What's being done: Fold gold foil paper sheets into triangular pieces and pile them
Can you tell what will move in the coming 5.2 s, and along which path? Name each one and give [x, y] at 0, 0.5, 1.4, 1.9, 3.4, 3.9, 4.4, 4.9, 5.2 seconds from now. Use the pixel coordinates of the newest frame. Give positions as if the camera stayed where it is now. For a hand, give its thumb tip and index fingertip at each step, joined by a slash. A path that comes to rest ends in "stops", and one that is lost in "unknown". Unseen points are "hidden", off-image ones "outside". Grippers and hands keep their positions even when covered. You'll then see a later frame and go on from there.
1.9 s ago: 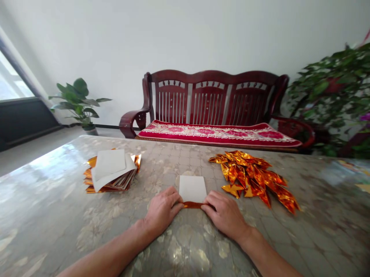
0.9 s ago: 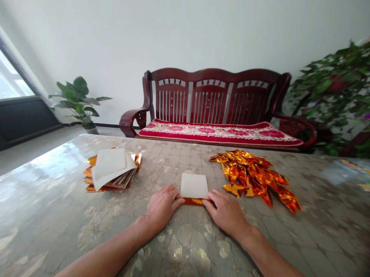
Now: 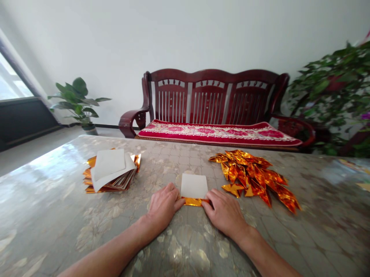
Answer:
folded triangular gold foil piece: [233, 189] [233, 189] [233, 189] [233, 189] hidden [207, 194] [199, 197] stops
left hand: [183, 199]/[177, 203] [187, 199]/[191, 199] [185, 214]/[192, 212] [178, 214]/[186, 211] [181, 211]/[188, 206] [184, 206]/[189, 204] [188, 196]/[190, 189] [187, 197]/[189, 193] [186, 196]/[189, 195]
right hand: [205, 200]/[209, 204] [206, 200]/[210, 198] [206, 210]/[204, 211] [217, 212]/[213, 215] [229, 190]/[220, 180] [222, 196]/[215, 187] [217, 203]/[211, 196] [216, 200]/[209, 196] [214, 204]/[206, 203]

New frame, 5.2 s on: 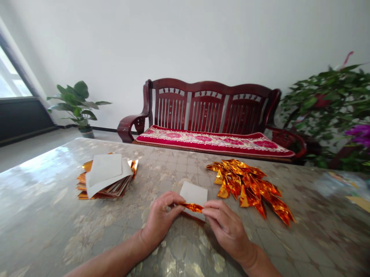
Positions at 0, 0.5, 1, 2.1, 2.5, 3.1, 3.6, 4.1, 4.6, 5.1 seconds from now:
folded triangular gold foil piece: [194, 208] [193, 211] [194, 214] [195, 216] [194, 216] [194, 215] [194, 216] [193, 212] [194, 209] [194, 208]
left hand: [182, 205]/[185, 204] [184, 213]/[192, 205] [188, 215]/[194, 216] [193, 220]/[196, 224] [193, 222]/[194, 226] [191, 220]/[193, 226] [191, 220]/[191, 230] [191, 216]/[192, 222] [185, 209]/[190, 213] [183, 209]/[188, 214]
right hand: [210, 214]/[202, 213] [204, 215]/[197, 212] [202, 221]/[195, 219] [200, 221]/[193, 221] [199, 221]/[194, 221] [199, 223]/[193, 222] [197, 224]/[191, 222] [198, 218]/[192, 216] [203, 213]/[195, 212] [204, 212]/[196, 213]

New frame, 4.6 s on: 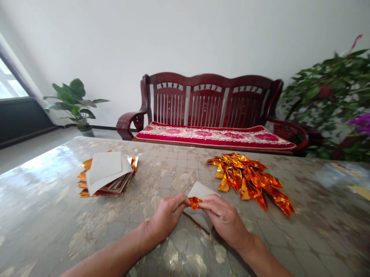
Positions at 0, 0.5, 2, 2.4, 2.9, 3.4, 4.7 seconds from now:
right hand: [204, 207]/[196, 206] [205, 206]/[197, 207] [201, 210]/[194, 207] [201, 211]/[193, 210] [204, 204]/[196, 200] [205, 203]/[198, 194] [206, 203]/[199, 202]

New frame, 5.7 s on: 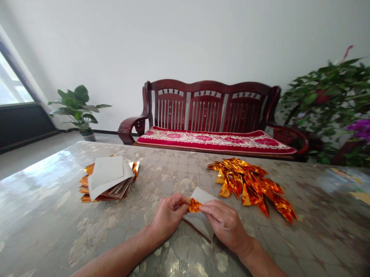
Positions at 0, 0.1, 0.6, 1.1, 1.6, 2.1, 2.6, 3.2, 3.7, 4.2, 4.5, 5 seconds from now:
gold foil sheet with white back: [200, 215] [200, 215] [200, 215] [200, 215] [200, 215] [200, 215] [200, 215] [200, 215] [200, 215] [200, 215] [202, 211] [196, 201]
folded triangular gold foil piece: [194, 205] [194, 206] [194, 203] [195, 203] [195, 206] [198, 199] [226, 188] [252, 175] hidden hidden hidden hidden
left hand: [187, 206]/[190, 208] [186, 205]/[190, 208] [185, 209]/[189, 196] [182, 203]/[189, 197] [183, 206]/[189, 209] [182, 205]/[185, 189] [183, 206]/[188, 209] [186, 209]/[188, 214] [186, 209]/[188, 214] [186, 211]/[188, 213] [189, 227]/[195, 216] [181, 208]/[184, 212]
right hand: [206, 211]/[199, 210] [206, 210]/[198, 211] [209, 209]/[201, 208] [209, 208]/[202, 208] [208, 210]/[201, 210] [213, 205]/[206, 203] [233, 192]/[231, 195] [260, 183]/[258, 184] [251, 185]/[249, 186] [252, 186]/[249, 180] [223, 198]/[217, 197] [206, 225]/[205, 213]

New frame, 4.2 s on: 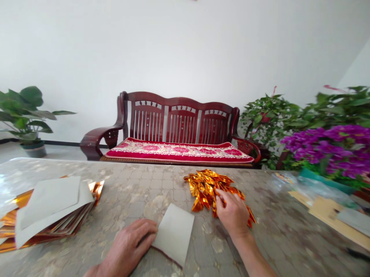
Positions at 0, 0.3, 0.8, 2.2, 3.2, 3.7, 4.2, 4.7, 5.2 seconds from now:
gold foil sheet with white back: [173, 232] [175, 231] [169, 219] [168, 218] [166, 214] [166, 206] [172, 214] [169, 215] [165, 219]
left hand: [155, 235]/[158, 237] [158, 255]/[165, 240] [151, 233]/[153, 238] [159, 246]/[169, 238] [157, 239]/[154, 243] [152, 225]/[153, 231] [167, 229]/[161, 238] [158, 232]/[159, 234] [157, 232]/[159, 233]
right hand: [220, 196]/[217, 191] [194, 214]/[188, 213] [177, 248]/[176, 234] [177, 229]/[172, 228] [178, 228]/[178, 235] [177, 224]/[175, 223] [170, 235]/[164, 231] [177, 229]/[172, 231] [175, 232]/[172, 235]

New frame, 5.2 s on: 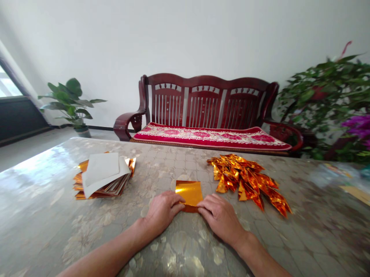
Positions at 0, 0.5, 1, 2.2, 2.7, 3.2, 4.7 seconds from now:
left hand: [184, 204]/[185, 206] [180, 202]/[178, 208] [182, 203]/[177, 206] [181, 202]/[174, 206] [182, 203]/[175, 202] [185, 219]/[189, 215] [174, 209]/[176, 211]
right hand: [200, 207]/[197, 209] [198, 204]/[199, 208] [198, 203]/[200, 207] [199, 203]/[200, 206] [199, 203]/[200, 202] [197, 208]/[196, 210] [200, 208]/[198, 210]

